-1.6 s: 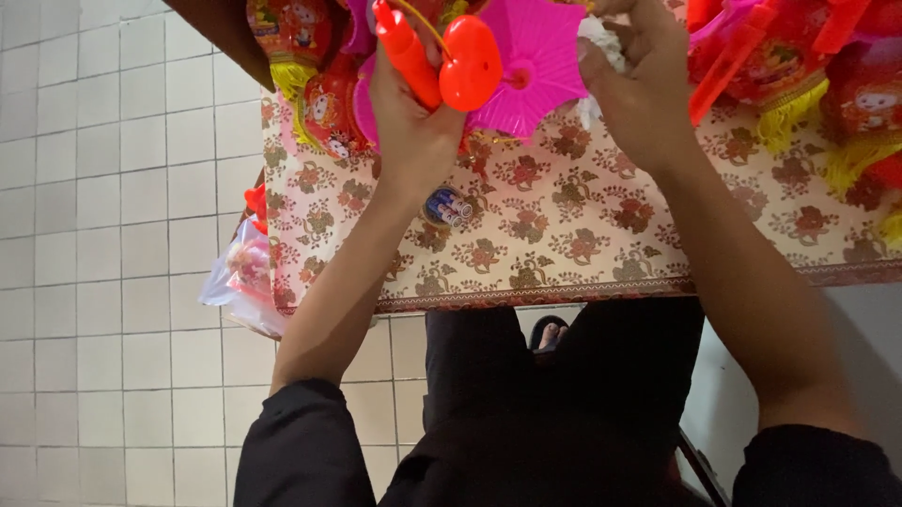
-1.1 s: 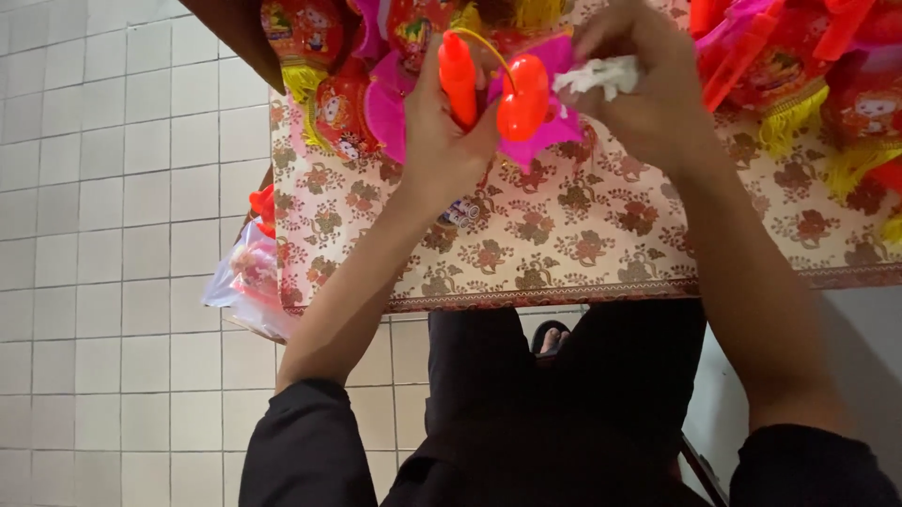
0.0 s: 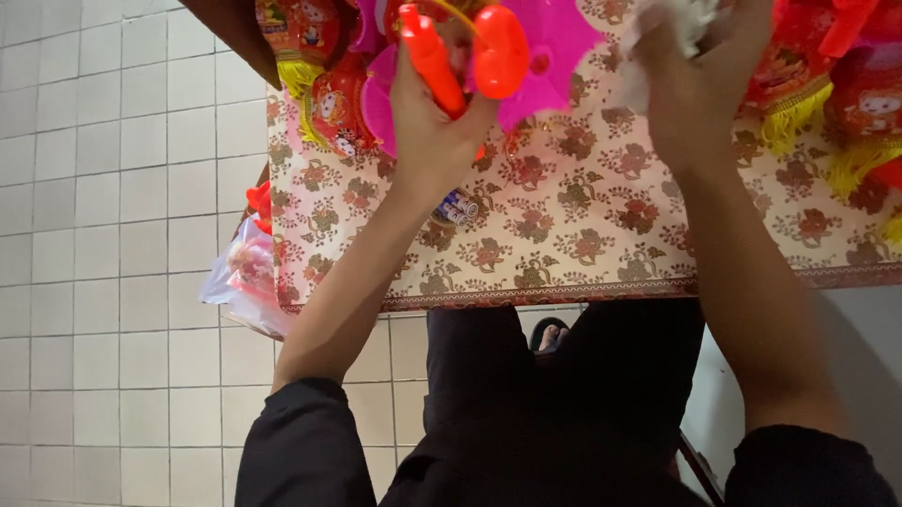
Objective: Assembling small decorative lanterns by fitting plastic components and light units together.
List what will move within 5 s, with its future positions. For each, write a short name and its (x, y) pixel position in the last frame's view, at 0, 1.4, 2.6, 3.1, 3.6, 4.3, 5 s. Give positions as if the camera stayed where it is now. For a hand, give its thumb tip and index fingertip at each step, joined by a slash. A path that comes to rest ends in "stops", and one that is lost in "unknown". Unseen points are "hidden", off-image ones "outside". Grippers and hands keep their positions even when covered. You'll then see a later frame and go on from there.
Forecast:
red lantern with pink canopy and handle: (528, 56) (527, 65) (472, 43) (527, 51) (499, 48) (490, 48) (531, 56)
crumpled white tissue: (679, 28) (601, 103) (580, 100) (544, 78) (527, 107) (552, 104) (591, 98)
left hand: (497, 76)/(475, 63) (493, 81)/(458, 77) (448, 54)/(415, 62) (502, 90)/(474, 95) (476, 78)/(450, 82) (461, 66)/(440, 59) (486, 76)/(454, 75)
right hand: (652, 3)/outside (560, 83)/(569, 103) (607, 95)/(581, 80) (556, 79)/(560, 76) (562, 93)/(532, 103) (568, 47)/(587, 47) (583, 41)/(582, 45)

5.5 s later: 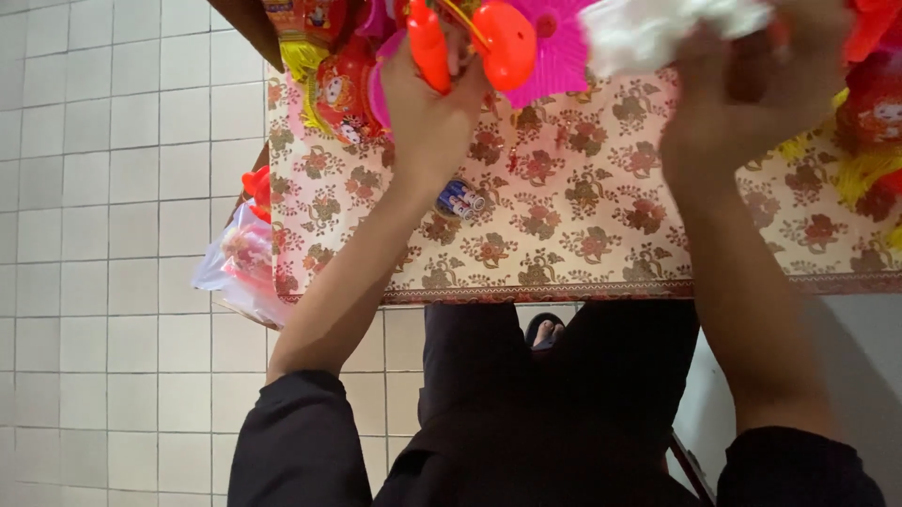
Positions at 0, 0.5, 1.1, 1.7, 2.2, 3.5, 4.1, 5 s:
red lantern with pink canopy and handle: (536, 42) (535, 39) (524, 37) (546, 49) (537, 48) (495, 60) (508, 81) (511, 42)
crumpled white tissue: (651, 28) (527, 108) (529, 112) (598, 58) (615, 56) (567, 160) (613, 89) (613, 89)
left hand: (483, 61)/(458, 91) (477, 71)/(466, 98) (466, 63)/(456, 95) (487, 67)/(474, 96) (496, 62)/(458, 81) (435, 25)/outside (420, 30)/(428, 22) (472, 45)/(441, 18)
right hand: (701, 10)/(746, 0) (544, 85)/(543, 77) (550, 90)/(548, 82) (613, 43)/(605, 61) (632, 33)/(629, 29) (598, 92)/(584, 88) (526, 143)/(547, 28) (532, 98)/(562, 24)

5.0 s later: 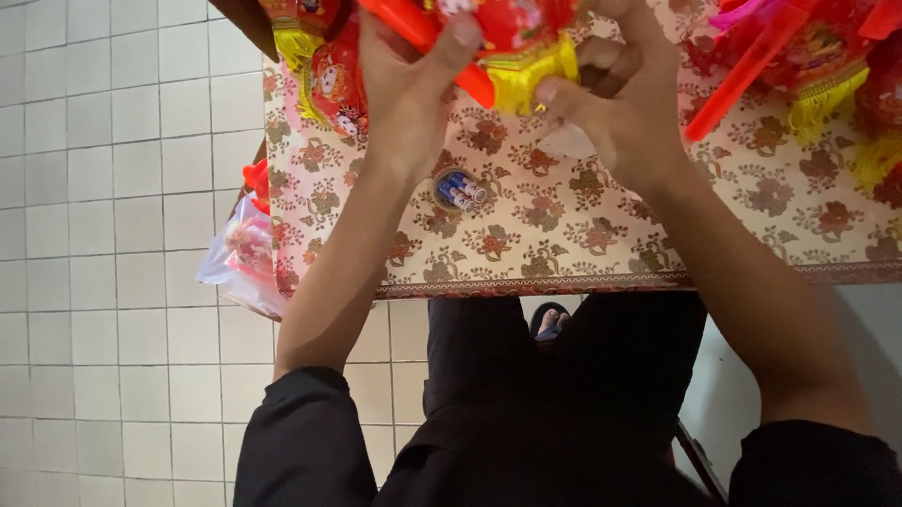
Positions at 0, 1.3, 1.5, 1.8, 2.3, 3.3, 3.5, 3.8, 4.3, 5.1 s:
red lantern with pink canopy and handle: (510, 25) (488, 14) (487, 10) (523, 20) (498, 8) (534, 10) (538, 10) (539, 16) (514, 6) (472, 9)
left hand: (468, 30)/(437, 2) (427, 12)/outside (417, 10)/outside (476, 29)/(455, 10) (423, 2)/outside (462, 7)/outside (466, 6)/outside (473, 12)/outside (449, 0)/(467, 4) (440, 15)/outside
right hand: (534, 85)/(564, 5) (532, 113)/(522, 138) (526, 108)/(529, 139) (564, 79)/(605, 54) (574, 60)/(579, 66) (543, 62)/(552, 78) (555, 59)/(541, 67) (562, 61)/(551, 70) (528, 98)/(564, 105) (505, 113)/(509, 111)

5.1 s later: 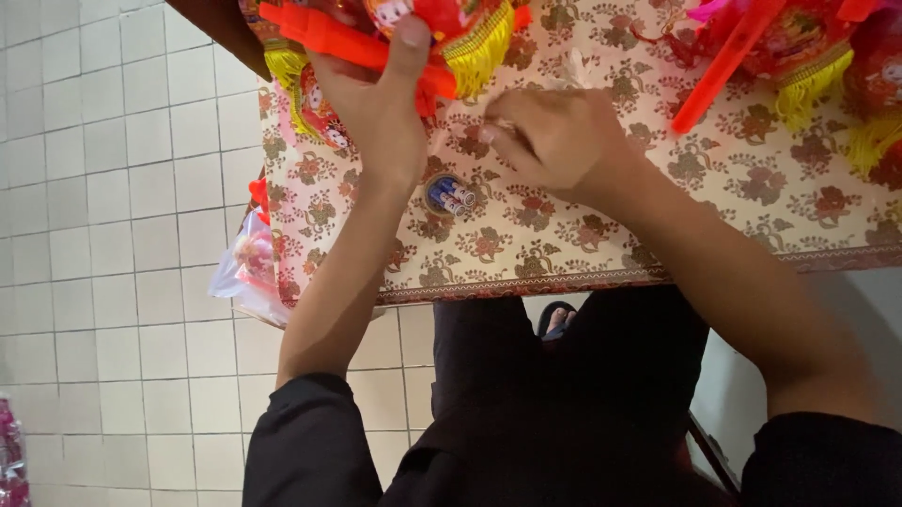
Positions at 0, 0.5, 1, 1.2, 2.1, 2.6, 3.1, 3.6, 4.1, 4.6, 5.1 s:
red lantern with pink canopy and handle: (444, 20) (462, 30) (507, 42) (460, 25) (447, 24) (588, 28) (610, 17) (604, 18) outside outside outside
left hand: (411, 28)/(357, 0) (457, 48)/(402, 18) (457, 65)/(431, 52) (400, 40)/outside (401, 43)/outside (422, 20)/outside outside/(437, 23) (448, 27)/(459, 42) (507, 46)/outside (862, 37)/outside outside
right hand: (488, 117)/(493, 114) (502, 112)/(518, 128) (534, 98)/(542, 123) (515, 102)/(524, 130) (548, 79)/(537, 40) (659, 17)/outside outside (687, 0)/outside (613, 22)/outside outside outside

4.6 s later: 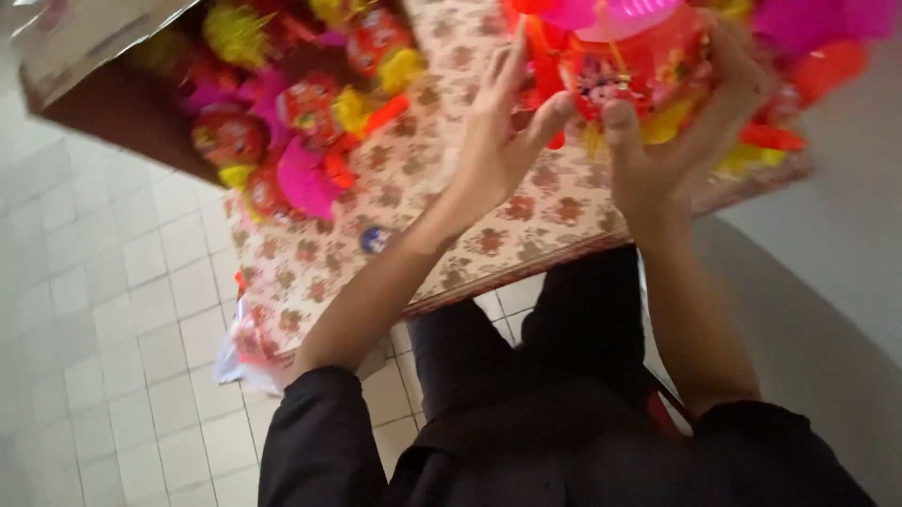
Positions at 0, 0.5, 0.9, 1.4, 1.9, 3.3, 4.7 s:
red lantern with pink canopy and handle: (627, 63) (683, 29) (691, 29) (670, 22) (625, 59) (646, 84) (655, 95)
red lantern with pink canopy: (286, 186) (286, 186) (286, 186) (286, 186) (286, 186) (286, 186) (257, 186)
left hand: (564, 97)/(523, 18) (640, 57)/outside (649, 58)/outside (630, 46)/outside (606, 55)/(570, 9) (634, 82)/(617, 18) (183, 200)/(202, 183)
right hand: (615, 101)/(701, 30) (691, 48)/outside (705, 50)/outside (688, 30)/outside (664, 47)/outside (685, 69)/(708, 6) (296, 209)/(266, 148)

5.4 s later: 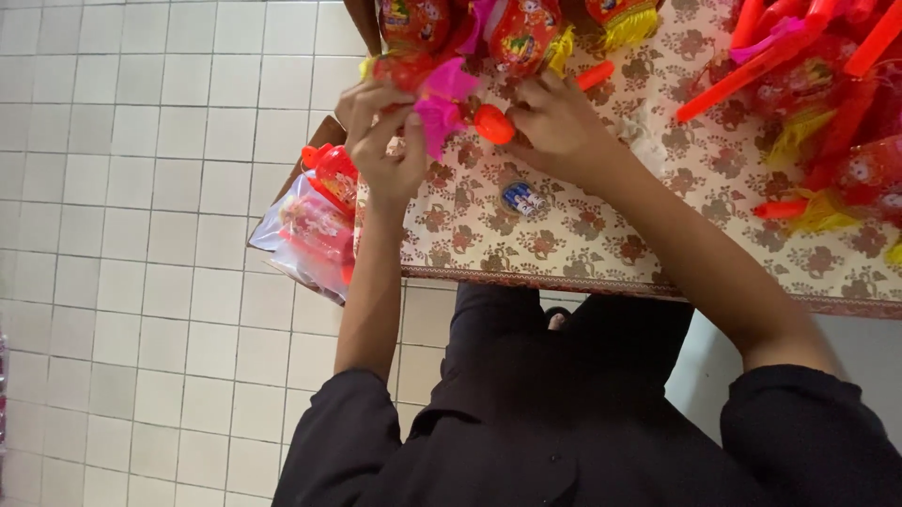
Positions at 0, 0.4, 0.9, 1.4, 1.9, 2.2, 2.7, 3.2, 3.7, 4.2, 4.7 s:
red lantern with pink canopy: (419, 93) (405, 101) (436, 112) stops
orange-red plastic handle tube: (585, 80) (589, 85) (602, 117) (632, 110) (608, 122) (616, 128) (616, 128) (616, 130) (605, 131) (600, 130) (638, 105)
left hand: (417, 108)/(423, 112) (395, 109)/(402, 115) (496, 120)/(493, 88) (561, 97)/(590, 92) (585, 123)/(576, 107) (580, 121)/(568, 122) (587, 119)/(573, 119) (589, 115)/(568, 126) (580, 112)/(561, 128) (578, 113)/(548, 132) (590, 129)/(581, 106)
right hand: (502, 147)/(513, 119) (578, 94)/(557, 79) (601, 117)/(606, 95) (619, 113)/(618, 97) (609, 122)/(606, 114) (601, 133)/(613, 115) (607, 136)/(623, 124) (609, 133)/(613, 127) (602, 135)/(604, 130) (601, 133)/(603, 121) (648, 107)/(649, 100)

